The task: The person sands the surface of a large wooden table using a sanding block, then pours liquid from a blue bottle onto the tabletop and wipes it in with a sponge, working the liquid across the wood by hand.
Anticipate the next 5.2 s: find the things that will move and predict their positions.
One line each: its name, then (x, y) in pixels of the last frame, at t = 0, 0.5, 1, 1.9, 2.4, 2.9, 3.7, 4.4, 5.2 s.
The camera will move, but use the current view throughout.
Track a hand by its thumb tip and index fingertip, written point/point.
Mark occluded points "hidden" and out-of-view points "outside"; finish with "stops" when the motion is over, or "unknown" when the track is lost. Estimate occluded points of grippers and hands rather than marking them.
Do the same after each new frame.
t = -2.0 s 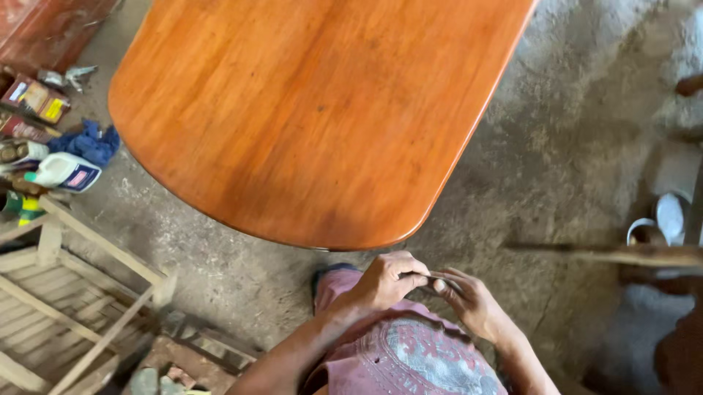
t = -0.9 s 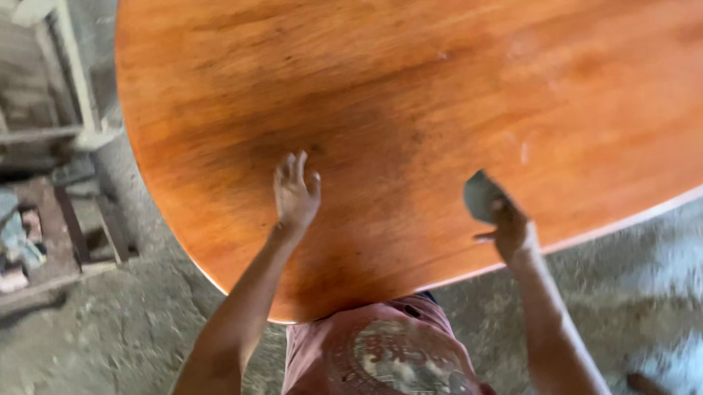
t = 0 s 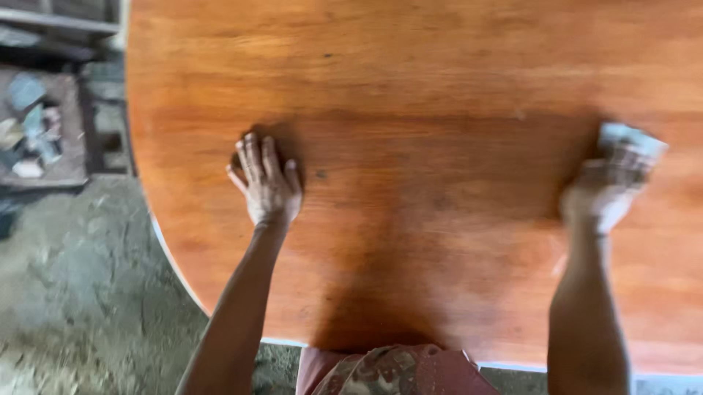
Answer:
folded grey-blue sandpaper: (631, 145) (511, 119) (407, 110) (689, 150) (678, 153) (517, 124) outside (688, 198) (395, 255)
left hand: (290, 162)/(265, 138) (292, 166)/(264, 140) (295, 167)/(266, 142) (298, 172)/(268, 148) (296, 170)/(267, 146) (297, 169)/(268, 144) (297, 169)/(269, 145) (297, 168)/(269, 144) (305, 161)/(278, 135)
right hand: (567, 145)/(596, 116) (488, 142)/(509, 113) (415, 143)/(429, 110) (614, 130)/(642, 107) (573, 142)/(583, 119) (503, 150)/(508, 125) (652, 162)/(686, 138) (623, 186)/(659, 164) (412, 285)/(424, 260)

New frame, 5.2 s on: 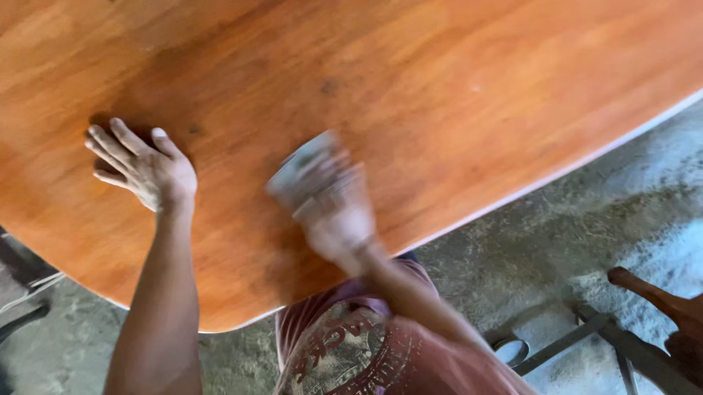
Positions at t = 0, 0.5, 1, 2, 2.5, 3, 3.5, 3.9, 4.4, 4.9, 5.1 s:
folded grey-blue sandpaper: (302, 168) (621, 142) (440, 178) (609, 21) (376, 228) (272, 295) (184, 385) outside outside outside outside
left hand: (158, 127)/(110, 116) (310, 296)/(307, 262) (201, 259)/(155, 262) (264, 263)/(263, 276) (373, 253)/(364, 248) (245, 350)/(241, 342) outside outside outside outside outside
right hand: (339, 188)/(332, 156) (573, 148)/(606, 125) (465, 231)/(472, 176) (578, 48)/(591, 28) (400, 230)/(401, 219) (267, 295)/(268, 280) (159, 391)/(157, 380) outside outside outside outside

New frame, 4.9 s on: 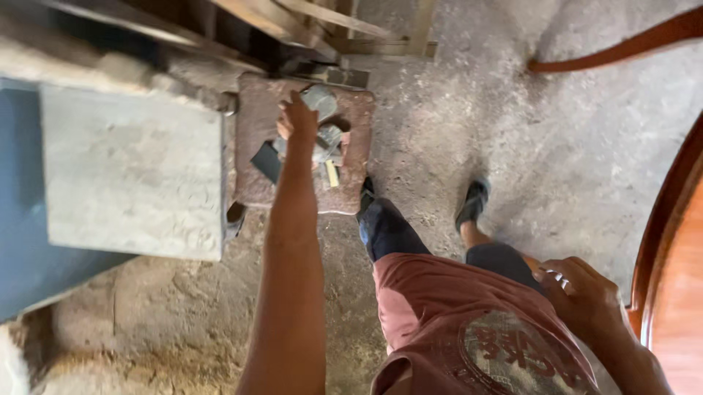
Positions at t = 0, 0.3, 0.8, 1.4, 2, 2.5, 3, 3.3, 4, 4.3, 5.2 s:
folded grey-blue sandpaper: (439, 256) (464, 218) (523, 130) outside outside outside outside outside outside stops
dark sandpaper with yellow backing: (319, 102) (323, 105) (531, 48) outside outside outside outside outside outside outside outside
left hand: (321, 107)/(290, 82) (320, 108)/(305, 88) (520, 63)/(516, 54) outside outside outside outside outside outside outside outside
right hand: (544, 277)/(542, 266) (552, 272)/(553, 264) (665, 157)/(672, 140) outside outside outside outside outside outside outside outside

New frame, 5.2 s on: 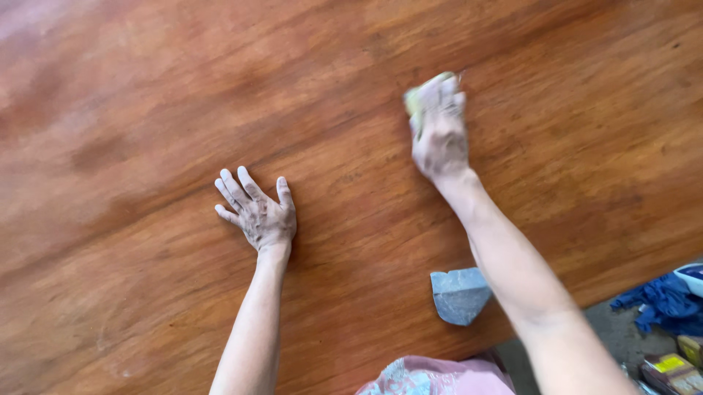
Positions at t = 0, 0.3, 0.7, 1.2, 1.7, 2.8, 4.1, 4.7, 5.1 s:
dark sandpaper with yellow backing: (426, 98) (417, 102) (435, 92) (475, 73) (414, 103) (359, 123) (430, 93) (359, 142) (512, 185)
right hand: (439, 106)/(449, 75) (435, 106)/(447, 76) (439, 108)/(447, 77) (455, 92)/(473, 63) (427, 115)/(423, 95) (381, 128)/(388, 96) (424, 111)/(449, 77) (371, 158)/(369, 130) (508, 198)/(509, 172)

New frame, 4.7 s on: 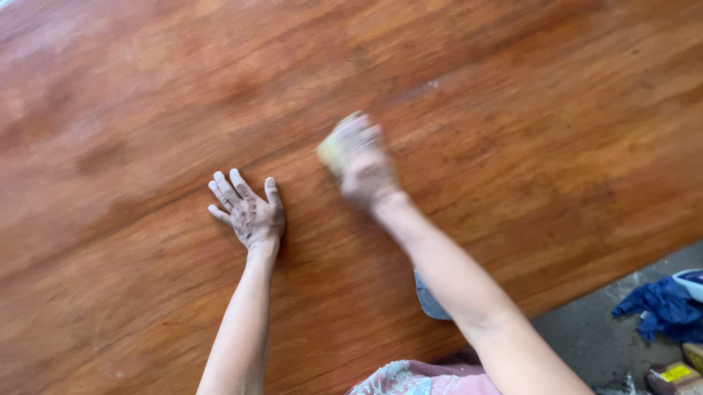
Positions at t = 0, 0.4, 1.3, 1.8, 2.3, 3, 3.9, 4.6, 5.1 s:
dark sandpaper with yellow backing: (341, 145) (477, 178) (462, 194) (385, 111) (415, 99) (313, 163) (381, 108) (409, 97) (433, 193)
left hand: (271, 181)/(231, 171) (273, 177)/(230, 167) (303, 229)/(278, 212) (326, 198)/(286, 180) (324, 201)/(286, 183) (323, 200)/(287, 181) (326, 199)/(290, 180) (326, 198)/(290, 179) (313, 197)/(282, 180)
right hand: (352, 160)/(350, 134) (474, 191)/(474, 166) (462, 194)/(460, 171) (395, 113)/(405, 85) (418, 111)/(410, 94) (332, 169)/(317, 137) (388, 121)/(386, 100) (414, 113)/(407, 97) (431, 209)/(435, 185)

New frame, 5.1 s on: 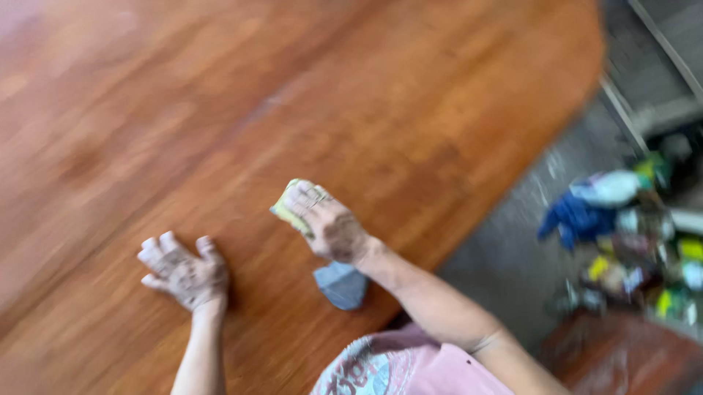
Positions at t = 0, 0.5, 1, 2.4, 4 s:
dark sandpaper with yellow backing: (297, 205) outside outside outside outside
left hand: (206, 240)/(165, 237) (353, 246)/(345, 254) (552, 376)/(559, 368) outside outside
right hand: (301, 220)/(295, 197) outside outside outside outside

